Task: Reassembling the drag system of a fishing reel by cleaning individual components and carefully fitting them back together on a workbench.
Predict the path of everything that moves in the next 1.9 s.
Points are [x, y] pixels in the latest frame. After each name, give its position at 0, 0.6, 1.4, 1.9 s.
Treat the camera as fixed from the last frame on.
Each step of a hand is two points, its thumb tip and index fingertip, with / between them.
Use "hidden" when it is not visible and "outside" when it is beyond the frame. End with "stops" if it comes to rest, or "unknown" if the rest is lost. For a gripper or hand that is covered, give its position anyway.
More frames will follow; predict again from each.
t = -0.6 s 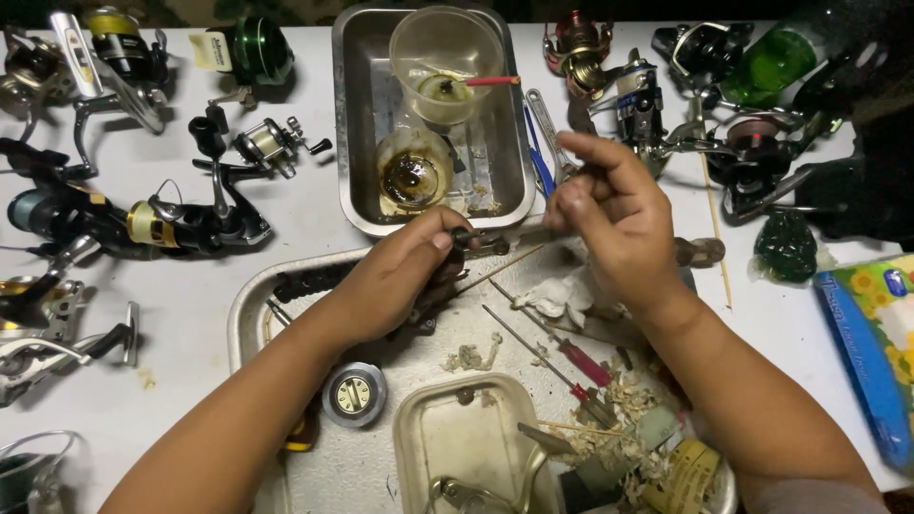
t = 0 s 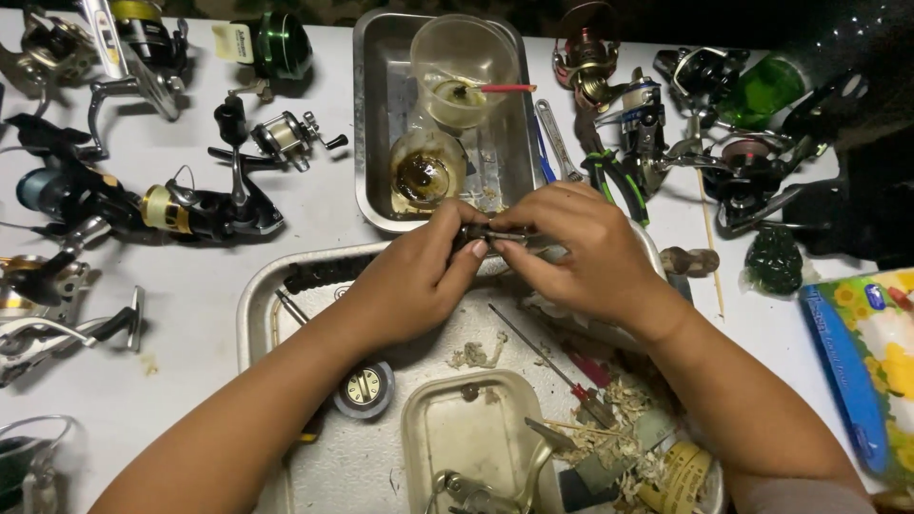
right hand: [495, 243]/[493, 231] [498, 242]/[502, 234] [501, 242]/[505, 233] [509, 242]/[516, 237]

